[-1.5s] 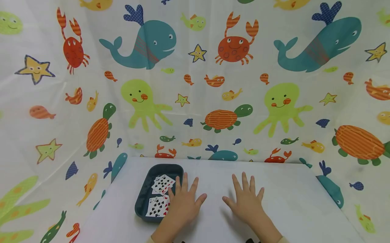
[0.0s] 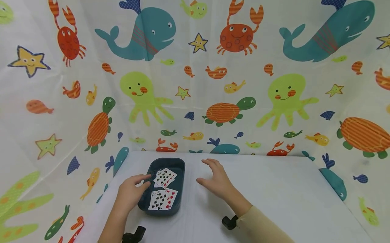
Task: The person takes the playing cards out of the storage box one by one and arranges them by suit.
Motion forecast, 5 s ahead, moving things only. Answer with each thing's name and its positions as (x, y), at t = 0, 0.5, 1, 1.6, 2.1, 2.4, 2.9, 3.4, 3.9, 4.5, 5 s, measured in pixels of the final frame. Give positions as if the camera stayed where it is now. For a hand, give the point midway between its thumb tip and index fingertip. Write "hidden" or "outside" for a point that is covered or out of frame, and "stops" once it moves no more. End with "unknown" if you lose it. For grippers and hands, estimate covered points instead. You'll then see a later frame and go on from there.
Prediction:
nine of spades playing card: (162, 178) (162, 178) (162, 178) (162, 178) (162, 178) (159, 175) (158, 177) (157, 174) (157, 171) (169, 166) (188, 170)
left hand: (146, 180) (137, 185) (138, 190) (138, 194) stops
right hand: (196, 170) (178, 170) (163, 168) (155, 170) (155, 172) (154, 176) (156, 178) (152, 175) (152, 173) (163, 168) (183, 171)

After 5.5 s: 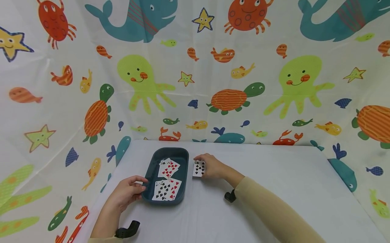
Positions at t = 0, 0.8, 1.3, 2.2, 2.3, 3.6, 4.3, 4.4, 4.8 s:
right hand: (194, 169) (195, 171) (189, 164) (163, 164) (160, 165) (162, 168) (158, 164) (159, 164) (165, 165)

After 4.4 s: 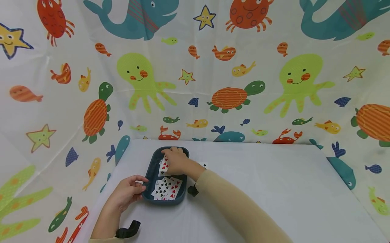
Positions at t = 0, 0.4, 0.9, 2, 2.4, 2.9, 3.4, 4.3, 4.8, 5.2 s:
ten of hearts playing card: (165, 165) (172, 163) (187, 163) (218, 172) (216, 168) stops
right hand: (159, 163) (165, 163) (180, 163) (213, 172) (212, 169) (202, 166) (184, 164) (158, 165) stops

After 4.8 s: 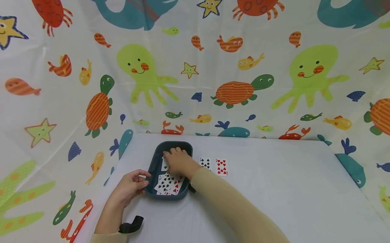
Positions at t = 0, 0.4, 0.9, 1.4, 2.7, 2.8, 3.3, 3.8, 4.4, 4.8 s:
four of clubs playing card: (166, 165) (165, 165) (165, 162) (165, 160) (203, 159) (208, 160) (226, 163) (237, 168) stops
right hand: (161, 162) (161, 162) (159, 161) (159, 158) (197, 158) (202, 159) (221, 163) (233, 168) (232, 167) (224, 163)

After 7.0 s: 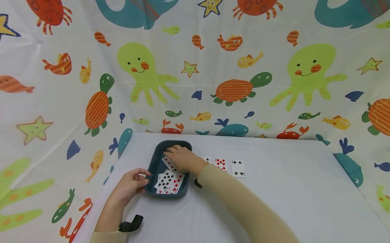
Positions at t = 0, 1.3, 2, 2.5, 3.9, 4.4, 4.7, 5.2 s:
six of diamonds playing card: (169, 163) (170, 162) (174, 154) (184, 151) (251, 166) (259, 169) stops
right hand: (166, 161) (165, 160) (169, 153) (179, 151) (243, 166) (252, 168) (252, 169) (249, 166)

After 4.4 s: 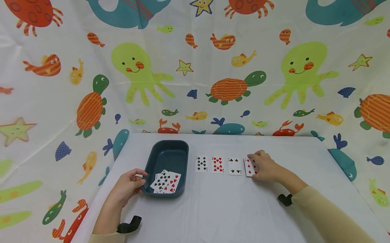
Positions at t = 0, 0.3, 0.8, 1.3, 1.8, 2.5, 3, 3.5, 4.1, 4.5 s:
right hand: (246, 167) (246, 168) (243, 164) (227, 161) (204, 157) (173, 160) (152, 172) (148, 178) (153, 176) (159, 175)

